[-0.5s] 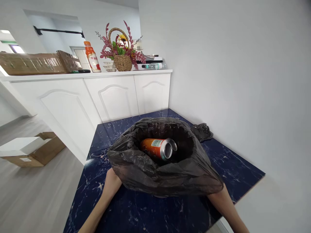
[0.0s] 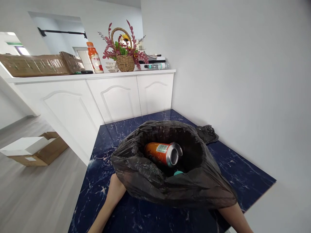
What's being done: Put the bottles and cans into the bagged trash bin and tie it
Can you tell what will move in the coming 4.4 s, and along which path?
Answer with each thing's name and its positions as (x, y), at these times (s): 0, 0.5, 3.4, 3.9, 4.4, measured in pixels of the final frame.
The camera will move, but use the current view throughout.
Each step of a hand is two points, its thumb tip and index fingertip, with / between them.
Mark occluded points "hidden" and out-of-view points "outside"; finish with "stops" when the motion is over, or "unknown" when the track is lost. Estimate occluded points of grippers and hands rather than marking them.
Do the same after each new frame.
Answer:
gray-pink trash bin: (168, 180) (169, 179) (188, 180) stops
black trash bag liner: (170, 170) (170, 168) (162, 172) (183, 149) (191, 149)
left hand: (132, 174)/(131, 181) (132, 176)/(133, 180) (138, 220)/(131, 173) (123, 124)/(145, 122) unknown
right hand: (208, 189)/(202, 181) (220, 166)/(203, 166) (224, 198)/(199, 170) (246, 116)/(223, 117) (201, 114)/(198, 132)

